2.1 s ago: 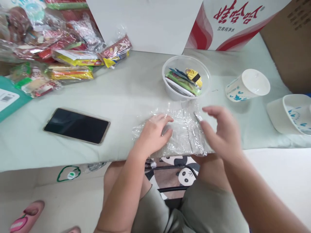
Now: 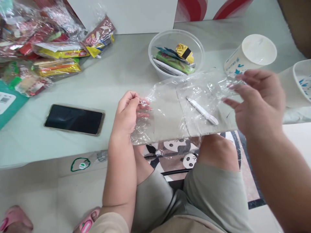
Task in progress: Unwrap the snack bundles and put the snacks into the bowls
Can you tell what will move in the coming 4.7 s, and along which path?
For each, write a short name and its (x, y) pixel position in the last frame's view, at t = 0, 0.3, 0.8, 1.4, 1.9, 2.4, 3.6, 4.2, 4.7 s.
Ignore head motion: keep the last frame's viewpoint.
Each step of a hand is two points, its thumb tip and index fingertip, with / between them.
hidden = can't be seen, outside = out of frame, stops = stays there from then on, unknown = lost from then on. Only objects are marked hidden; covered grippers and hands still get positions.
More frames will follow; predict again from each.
clear plastic wrap: (182, 111) (176, 113) (182, 129) (180, 129) (190, 122) (193, 126) (196, 128) (173, 143) (170, 148)
left hand: (142, 99)/(138, 102) (141, 98)/(135, 100) (141, 100)/(137, 102) (144, 99)/(137, 92) (151, 113)/(152, 104) (146, 98)/(143, 105) (152, 104)/(149, 110) (164, 128)/(166, 121) (168, 118)/(167, 101)
right hand: (229, 94)/(238, 81) (196, 112)/(202, 101) (230, 108)/(231, 107) (218, 118)/(229, 108) (234, 132)/(234, 127) (254, 120)/(245, 128) (239, 128)/(242, 131) (205, 143)/(206, 140) (164, 175)/(161, 169)

